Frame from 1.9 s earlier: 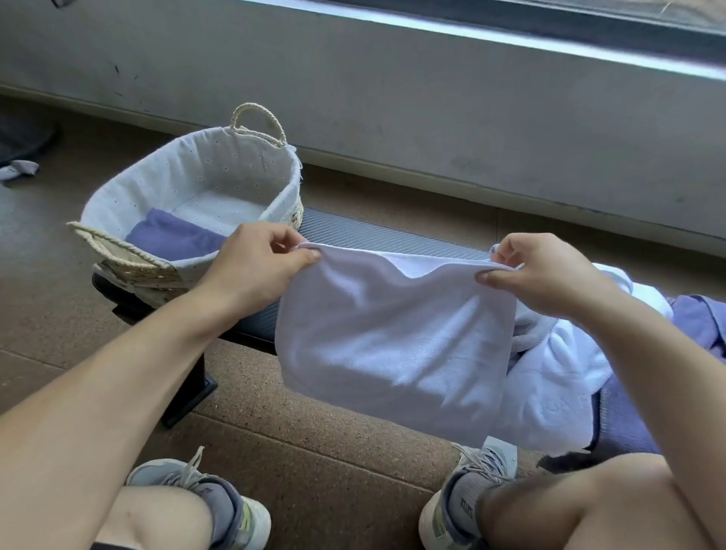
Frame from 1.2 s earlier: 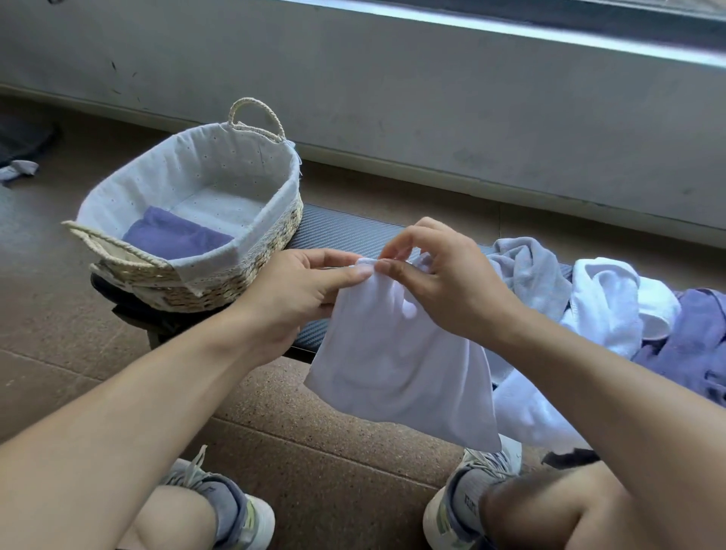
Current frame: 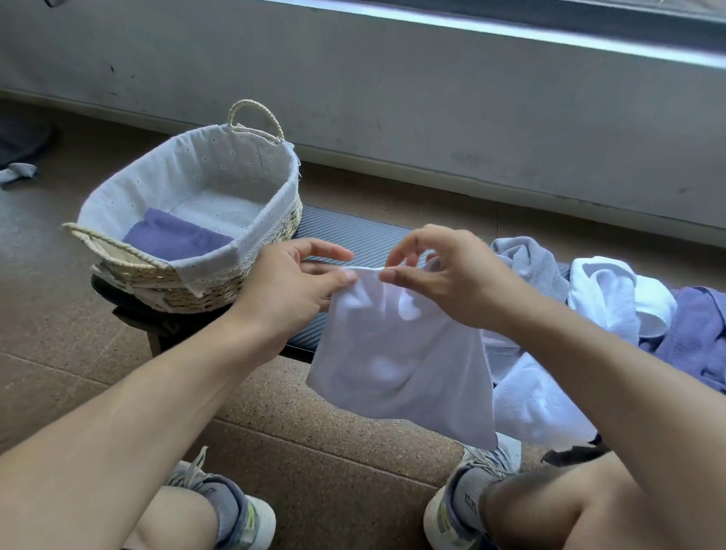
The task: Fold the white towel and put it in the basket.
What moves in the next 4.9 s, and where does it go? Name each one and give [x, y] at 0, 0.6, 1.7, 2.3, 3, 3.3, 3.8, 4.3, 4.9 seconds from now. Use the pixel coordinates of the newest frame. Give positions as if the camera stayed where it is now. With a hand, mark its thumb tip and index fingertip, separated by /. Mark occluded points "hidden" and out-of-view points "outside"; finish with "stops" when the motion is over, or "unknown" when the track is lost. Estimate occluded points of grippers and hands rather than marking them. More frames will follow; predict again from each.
white towel: [406, 357] [417, 344] [397, 342] [391, 323] [393, 292] [389, 316] [386, 321] [388, 334] [390, 333]
left hand: [352, 273]/[346, 257] [309, 278]/[311, 276] [277, 258]/[294, 258] [273, 227]/[290, 227] [313, 225]/[310, 214] [289, 258]/[283, 255] [283, 328]/[282, 301] [285, 367]/[303, 322] [309, 284]/[308, 267]
right hand: [376, 274]/[389, 271] [464, 280]/[495, 274] [471, 288]/[487, 276] [488, 235]/[503, 245] [491, 208]/[498, 217] [478, 252]/[507, 265] [480, 341]/[506, 313] [498, 389]/[510, 356] [455, 283]/[479, 291]

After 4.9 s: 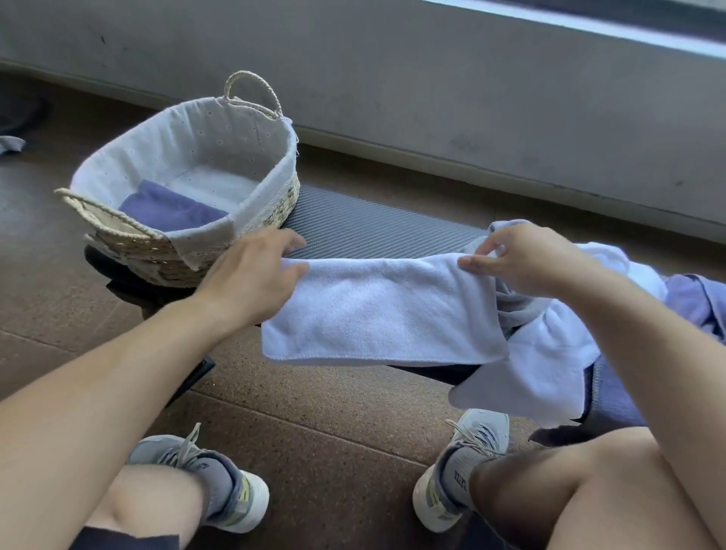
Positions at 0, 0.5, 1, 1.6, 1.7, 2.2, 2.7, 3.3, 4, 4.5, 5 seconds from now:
white towel: [386, 311] [390, 305] [400, 275] [413, 298] [415, 299] [425, 286] [428, 285] [426, 290] [426, 277] [400, 285] [405, 315]
left hand: [306, 260]/[305, 243] [317, 278]/[298, 268] [328, 247]/[320, 255] [304, 261]/[296, 224] [341, 267]/[337, 227] [375, 347]/[373, 278] [380, 327]/[368, 320] [377, 346]/[368, 338] [337, 306]/[361, 297] [340, 241]/[317, 298] [310, 281]/[307, 268]
right hand: [451, 262]/[475, 271] [458, 268]/[498, 265] [494, 214]/[483, 232] [461, 256]/[485, 245] [465, 268]/[486, 249] [493, 233]/[498, 237] [495, 230]/[498, 234] [477, 244]/[493, 252] [509, 220]/[480, 207] [496, 219]/[504, 245] [465, 263]/[491, 243]

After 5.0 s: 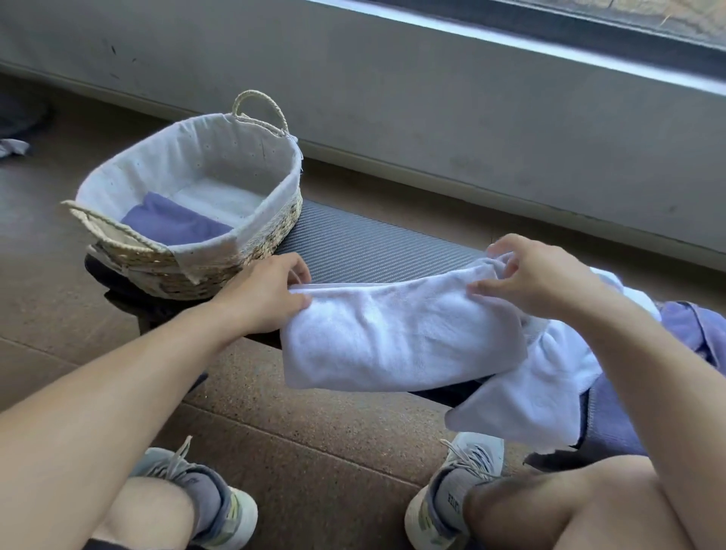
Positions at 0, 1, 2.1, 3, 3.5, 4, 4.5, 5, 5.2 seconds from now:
white towel: [404, 335] [404, 334] [400, 341] [407, 310] [401, 316] [413, 311] [348, 321] [340, 317] [328, 317]
left hand: [310, 297]/[308, 284] [313, 301]/[318, 285] [306, 316]/[290, 312] [323, 269]/[303, 269] [323, 250]/[297, 237] [418, 325]/[404, 276] [302, 269]/[312, 280] [310, 280]/[295, 259] [286, 280]/[285, 257]
right hand: [464, 285]/[490, 266] [465, 277]/[476, 267] [468, 302]/[478, 297] [485, 246]/[491, 267] [467, 271]/[483, 286] [464, 243]/[468, 258] [354, 247]/[359, 219] [342, 274]/[335, 244] [318, 338]/[324, 273]

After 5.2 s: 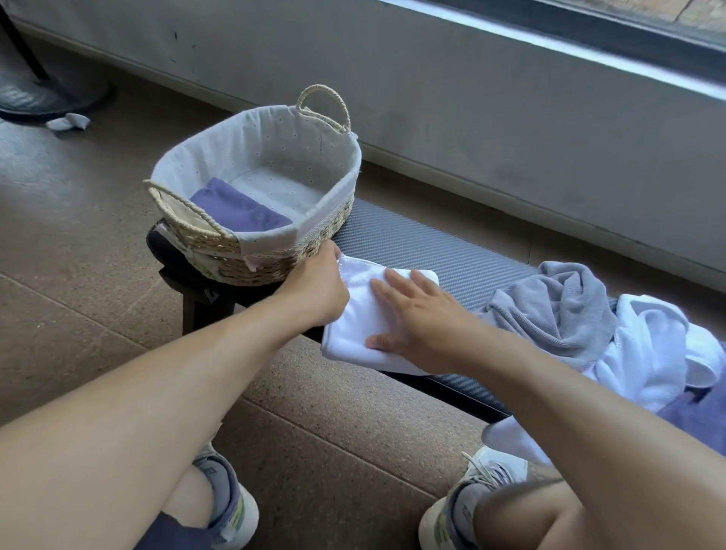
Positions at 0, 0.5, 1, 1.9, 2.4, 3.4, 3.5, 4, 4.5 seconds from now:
white towel: [374, 318] [378, 316] [392, 319] [412, 309] [416, 314] [430, 272] [430, 262] [421, 275] [419, 313]
left hand: [336, 276]/[336, 253] [370, 301]/[359, 259] [370, 295]/[360, 256] [407, 304]/[402, 262] [419, 285]/[385, 237] [404, 278]/[408, 253] [399, 270]/[407, 240] [372, 271]/[393, 254] [407, 322]/[410, 321]
right hand: [365, 339]/[374, 273] [366, 336]/[390, 270] [424, 266]/[442, 240] [417, 286]/[431, 289] [431, 314]/[424, 264] [458, 267]/[439, 264] [462, 268]/[442, 251] [466, 288]/[442, 262] [468, 294]/[455, 289]

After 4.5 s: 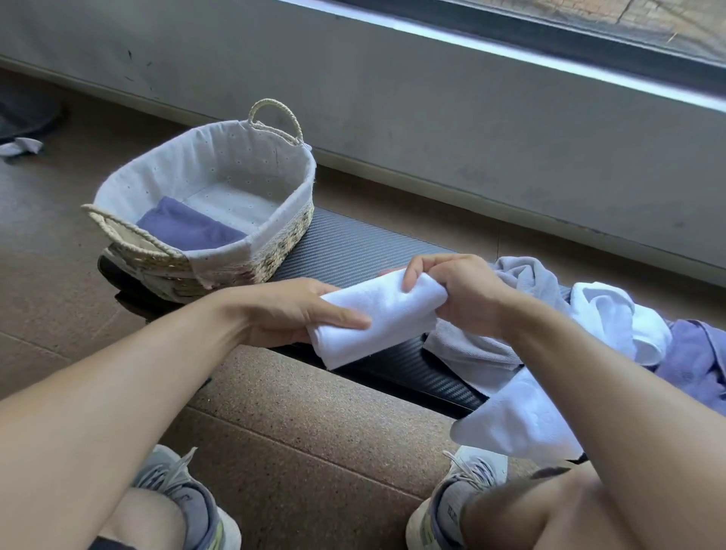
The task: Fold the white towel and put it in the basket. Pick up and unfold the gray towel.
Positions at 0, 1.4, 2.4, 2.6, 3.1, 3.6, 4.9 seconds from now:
white towel: [378, 318] [356, 308] [239, 147] [224, 177] [217, 200] [223, 210] [223, 197]
left hand: [364, 329]/[370, 327] [374, 274]/[350, 259] [142, 168]/[137, 132] [129, 188]/[126, 154] [121, 195]/[122, 152] [120, 194]/[122, 151] [216, 192]/[224, 162]
right hand: [425, 295]/[409, 292] [342, 305]/[344, 259] [273, 144]/[264, 138] [242, 155]/[241, 168] [236, 200]/[221, 200] [224, 193]/[191, 177] [328, 165]/[293, 150]

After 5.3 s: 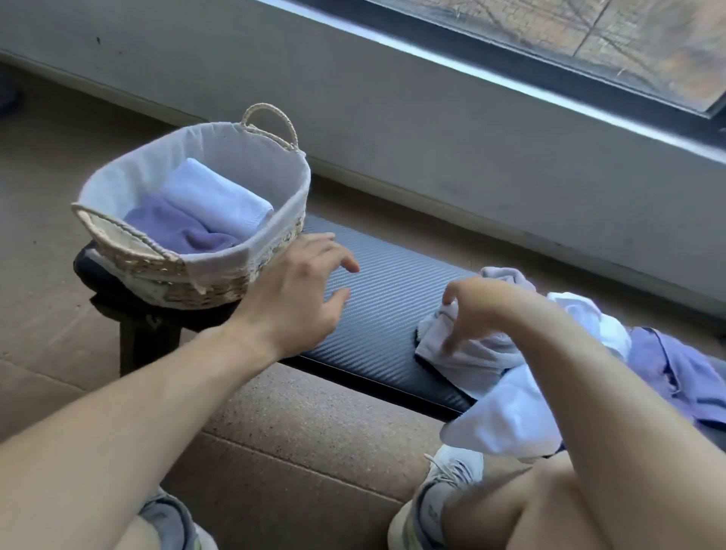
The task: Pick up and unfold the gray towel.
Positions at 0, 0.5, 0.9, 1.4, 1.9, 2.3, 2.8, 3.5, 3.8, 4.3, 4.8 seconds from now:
gray towel: [476, 342] [398, 313] [375, 301] [392, 302] [392, 311] [403, 315] [387, 319] [394, 322] [387, 321] [375, 331] [371, 328]
left hand: [345, 288]/[354, 269] [398, 328]/[376, 252] [352, 268]/[311, 250] [326, 304]/[321, 264] [326, 281]/[318, 277] [365, 266]/[364, 276] [368, 296]/[368, 274] [377, 353]/[370, 249] [339, 311]/[332, 259] [329, 320]/[349, 300] [337, 294]/[331, 300]
right hand: [439, 352]/[452, 314] [390, 287]/[390, 267] [380, 348]/[381, 286] [414, 253]/[413, 263] [430, 334]/[433, 321] [397, 271]/[389, 268] [389, 295]/[376, 232] [388, 268]/[395, 251] [404, 276]/[404, 236] [375, 320]/[361, 308] [365, 320]/[377, 317]

